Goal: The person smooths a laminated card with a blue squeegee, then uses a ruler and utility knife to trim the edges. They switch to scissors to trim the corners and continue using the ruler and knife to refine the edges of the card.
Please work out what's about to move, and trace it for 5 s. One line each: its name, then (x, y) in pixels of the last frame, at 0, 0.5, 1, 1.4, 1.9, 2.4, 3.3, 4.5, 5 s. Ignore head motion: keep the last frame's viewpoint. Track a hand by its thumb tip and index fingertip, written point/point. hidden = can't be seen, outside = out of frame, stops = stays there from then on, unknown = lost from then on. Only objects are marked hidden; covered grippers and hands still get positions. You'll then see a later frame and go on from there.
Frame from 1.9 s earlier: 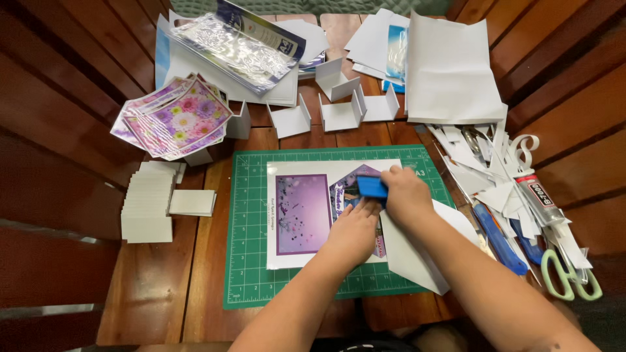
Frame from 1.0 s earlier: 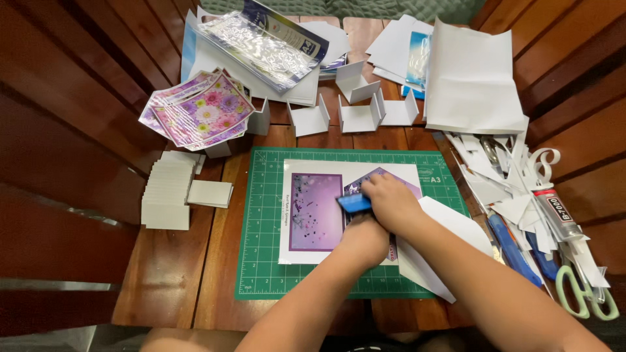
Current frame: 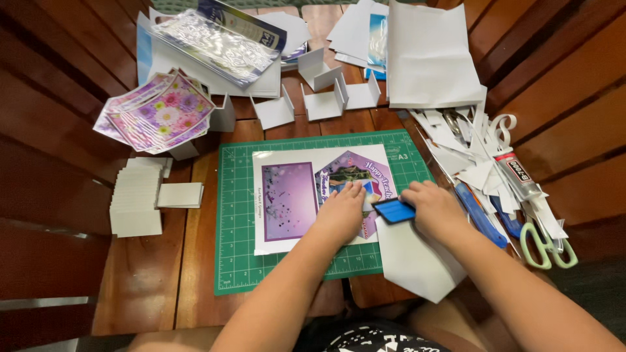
blue squeegee: (395, 210) (367, 179) (368, 192) (362, 185) (377, 175) (370, 204) (372, 205) (352, 203) (350, 200)
left hand: (354, 213)/(365, 190) (352, 181)/(368, 171) (345, 199)/(364, 182) (361, 178)/(364, 164) (360, 173)/(370, 161) (361, 185)/(380, 170) (368, 187)/(385, 180) (366, 186)/(384, 176) (373, 171)/(382, 171)
right hand: (421, 208)/(406, 203) (387, 177)/(378, 175) (387, 189)/(380, 192) (386, 191)/(378, 180) (380, 188)/(377, 156) (373, 217)/(364, 181) (375, 220)/(371, 187) (354, 216)/(354, 186) (345, 208)/(352, 182)

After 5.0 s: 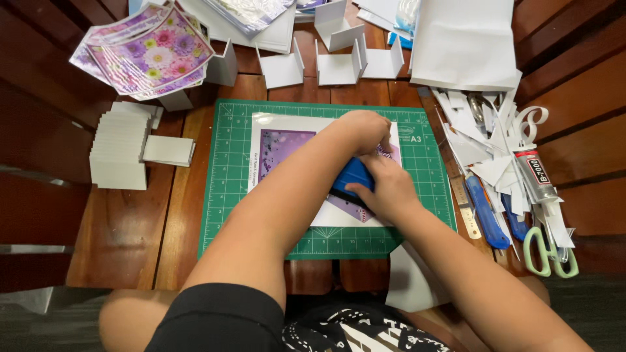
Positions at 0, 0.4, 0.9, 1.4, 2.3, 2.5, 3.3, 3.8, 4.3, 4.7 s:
blue squeegee: (352, 180) (342, 176) (343, 185) (336, 153) (346, 205) (321, 187) (338, 192) (306, 163) (258, 210) (270, 169)
white hexagonal paper: (419, 276) (419, 276) (419, 276) (419, 295) (446, 187) (396, 120) (371, 145) stops
left hand: (381, 150)/(391, 151) (382, 126)/(383, 126) (339, 160)/(338, 157) (414, 283)/(397, 252) (371, 168)/(361, 125) (360, 96)/(348, 77) (335, 133)/(329, 113) (148, 185)/(132, 181) (151, 199)/(141, 197) (151, 197)/(141, 195)
right hand: (346, 187)/(358, 160) (337, 178)/(347, 156) (332, 183)/(336, 160) (335, 166)/(344, 139) (333, 159)/(349, 146) (323, 195)/(333, 165) (337, 204)/(350, 180) (303, 172)/(322, 149) (256, 215)/(272, 182) (271, 180)/(283, 147)

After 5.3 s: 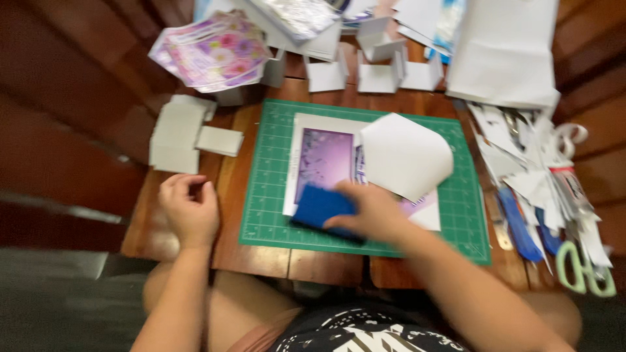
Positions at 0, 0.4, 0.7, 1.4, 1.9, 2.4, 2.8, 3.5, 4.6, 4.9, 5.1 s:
blue squeegee: (327, 211) (444, 195) (399, 199) (303, 200) (351, 215) (515, 236) (552, 207) (575, 175) (405, 178) (414, 178) (407, 176)
white hexagonal paper: (406, 155) (406, 155) (406, 155) (406, 155) (406, 155) (406, 155) (406, 155) (406, 155) (309, 143) (194, 219) (181, 217)
left hand: (208, 184)/(202, 181) (211, 185)/(208, 180) (213, 185)/(206, 180) (211, 184)/(204, 181) (209, 185)/(201, 180) (207, 183)/(204, 176) (204, 184)/(200, 178) (377, 157)/(363, 138) (276, 146)/(260, 128) (139, 219)/(123, 199) (125, 231)/(97, 208)
right hand: (329, 223)/(335, 189) (446, 207)/(455, 193) (399, 209)/(415, 194) (304, 213)/(319, 193) (362, 226)/(362, 203) (522, 235)/(541, 229) (576, 212)/(584, 199) (596, 184)/(601, 169) (415, 186)/(415, 175) stops

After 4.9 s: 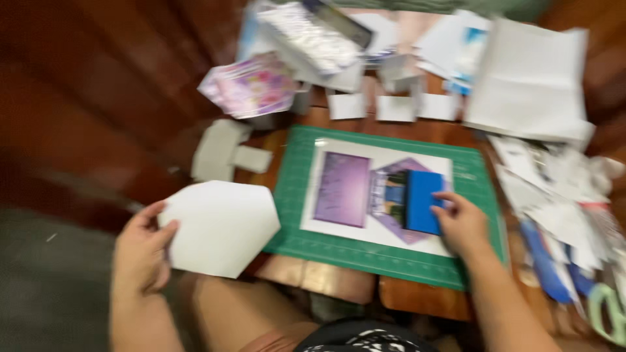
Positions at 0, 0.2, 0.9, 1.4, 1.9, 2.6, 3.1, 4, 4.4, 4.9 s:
white hexagonal paper: (219, 228) (209, 225) (209, 209) (220, 202) (205, 208) stops
metal ruler: (505, 205) (505, 205) (505, 205) (505, 205) (505, 205) (496, 201) (500, 209) (355, 201) stops
left hand: (174, 223)/(164, 206) (162, 233)/(143, 212) (187, 215)/(172, 210) (221, 200)/(218, 196) (337, 220)/(344, 222) (333, 223)/(339, 226) (330, 224)/(337, 227) (321, 195)/(327, 196) (353, 208)/(366, 170) (357, 213)/(368, 163)
right hand: (432, 210)/(432, 197) (429, 207)/(428, 196) (438, 208)/(440, 193) (521, 258)/(526, 245) (522, 261)/(513, 242) (508, 256)/(519, 237) (518, 259)/(515, 235) (354, 257)/(354, 241) (357, 258)/(368, 226) (355, 257)/(365, 225)

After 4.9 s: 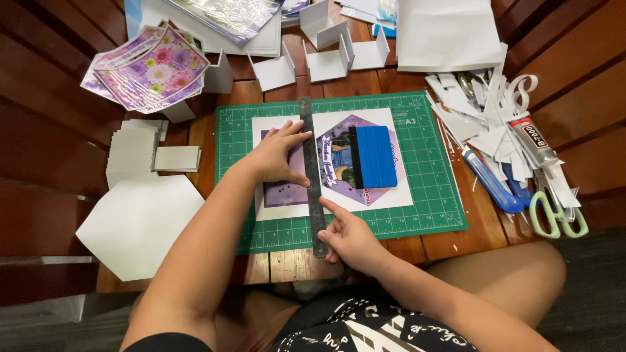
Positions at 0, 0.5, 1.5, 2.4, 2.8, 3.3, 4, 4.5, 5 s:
blue utility knife: (492, 181) (492, 181) (492, 181) (492, 181) (492, 181) (480, 175) (436, 171) (329, 129) (311, 122)
left hand: (311, 189)/(311, 133) (315, 188)/(313, 133) (313, 189)/(314, 132) (314, 194)/(312, 132) (314, 200)/(311, 129) (312, 206)/(308, 127) (308, 200)/(307, 128) (309, 175)/(306, 127) (300, 155)/(303, 128)
right hand: (320, 234)/(323, 198) (322, 236)/(323, 200) (322, 236)/(322, 202) (321, 237)/(322, 202) (330, 239)/(329, 203) (483, 196)/(494, 173) (446, 172)/(436, 157) (337, 140)/(337, 114) (323, 138)/(318, 118)

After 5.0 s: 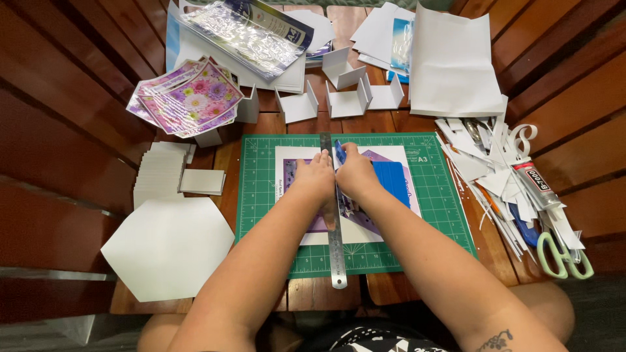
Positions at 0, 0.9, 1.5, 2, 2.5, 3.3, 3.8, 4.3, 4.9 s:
blue utility knife: (340, 154) (333, 156) (333, 157) (332, 163) (332, 173) (334, 191) (339, 206) (341, 220) (344, 240)
left hand: (330, 183)/(332, 158) (324, 195)/(332, 156) (329, 220)/(331, 156) (331, 219)/(332, 154) (334, 229)/(331, 156) (326, 213)/(332, 155) (328, 210)/(332, 154) (332, 225)/(332, 154) (334, 228)/(333, 152)
right hand: (346, 168)/(342, 149) (332, 157)/(338, 150) (339, 165)/(336, 152) (341, 172)/(337, 158) (343, 182)/(339, 166) (346, 202)/(343, 184) (348, 216)/(343, 198) (351, 233)/(345, 213) (356, 261)/(350, 235)

